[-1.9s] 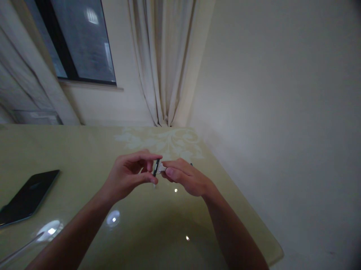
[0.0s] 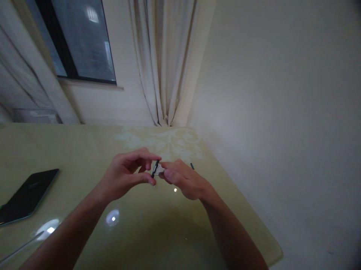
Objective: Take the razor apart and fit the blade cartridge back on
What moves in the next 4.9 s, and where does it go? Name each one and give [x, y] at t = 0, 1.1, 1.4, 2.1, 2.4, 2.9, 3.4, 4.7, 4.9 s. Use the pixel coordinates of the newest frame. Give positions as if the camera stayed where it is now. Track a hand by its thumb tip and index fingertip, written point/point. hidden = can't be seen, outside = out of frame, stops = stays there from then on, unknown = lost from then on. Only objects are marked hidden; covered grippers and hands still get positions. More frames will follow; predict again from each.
left hand: [158, 181]/[160, 160] [156, 189]/[159, 163] [156, 187]/[160, 162] [159, 185]/[159, 162] [158, 184]/[158, 162] [156, 182]/[158, 160] [156, 183]/[159, 160] [156, 180]/[161, 159] [156, 180]/[161, 159]
right hand: [161, 173]/[165, 184] [163, 173]/[172, 186] [164, 174]/[173, 186] [159, 176]/[163, 186] [158, 175]/[162, 184] [157, 173]/[160, 180] [158, 173]/[162, 183] [158, 173]/[167, 183] [158, 173]/[163, 183]

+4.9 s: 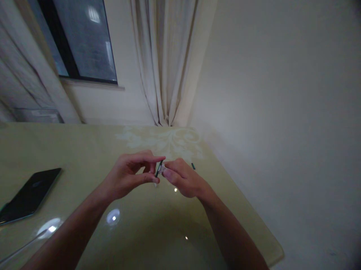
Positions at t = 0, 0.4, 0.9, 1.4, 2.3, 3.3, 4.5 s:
black and silver razor: [162, 170] [164, 169] [160, 162] [175, 152] [199, 165] hidden [203, 165]
green and black blade cartridge: [193, 166] [193, 166] [193, 166] [193, 166] [193, 166] hidden [164, 163]
beige toothbrush: hidden hidden [153, 178] [153, 178] [156, 170] [194, 158] [182, 152]
left hand: [160, 179]/[165, 158] [159, 180]/[163, 157] [158, 169]/[158, 153] [159, 161]/[158, 156] [156, 169]/[153, 174] [188, 165]/[186, 167] [162, 168]/[161, 158]
right hand: [161, 172]/[166, 182] [162, 173]/[168, 181] [161, 166]/[165, 171] [178, 152]/[172, 158] [197, 161]/[197, 163] [192, 158]/[191, 163] [176, 155]/[173, 160]

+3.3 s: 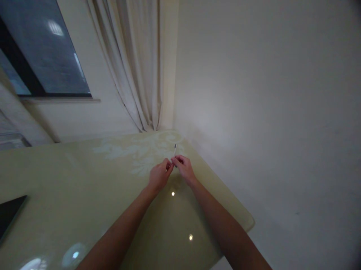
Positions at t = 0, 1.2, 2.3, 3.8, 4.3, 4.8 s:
green and black blade cartridge: hidden [136, 165] [125, 160] [133, 168] [130, 162] [132, 162]
beige toothbrush: [174, 156] [157, 151] [139, 150] [144, 153] stops
left hand: [171, 164]/[170, 166] [141, 171]/[138, 161] [133, 168]/[128, 158] [137, 176]/[139, 164] [139, 169]/[134, 160] [139, 169]/[135, 158]
right hand: [172, 156]/[173, 162] [153, 156]/[152, 161] [129, 161]/[136, 166] [138, 163]/[143, 169] [135, 161]/[141, 168] [135, 162]/[139, 167]

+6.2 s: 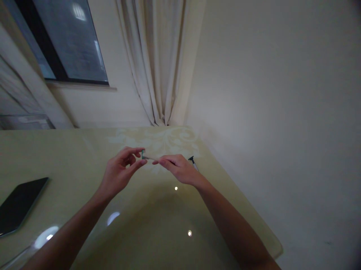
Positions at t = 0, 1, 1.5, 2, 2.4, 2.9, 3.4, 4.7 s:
green and black blade cartridge: [143, 154] [145, 157] [145, 156] [148, 158] [149, 155] [156, 152] [154, 152] [152, 152]
beige toothbrush: [157, 160] [159, 157] [159, 157] [160, 158] [163, 155] stops
left hand: [145, 159]/[143, 150] [147, 161]/[144, 152] [147, 161]/[145, 152] [150, 162]/[148, 154] [152, 160]/[150, 152] [159, 154]/[157, 146] [155, 155]/[153, 146] [153, 156]/[151, 147]
right hand: [159, 158]/[154, 164] [160, 158]/[156, 165] [160, 157]/[158, 167] [160, 159]/[158, 168] [163, 155]/[161, 166] [165, 153]/[165, 163] [166, 152]/[166, 165] [163, 156]/[174, 166]

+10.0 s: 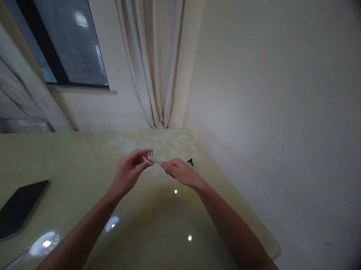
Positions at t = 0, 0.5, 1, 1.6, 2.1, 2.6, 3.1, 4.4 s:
beige toothbrush: [160, 164] [165, 161] [162, 163] [164, 160] [166, 159] [163, 160] [166, 158] [164, 160]

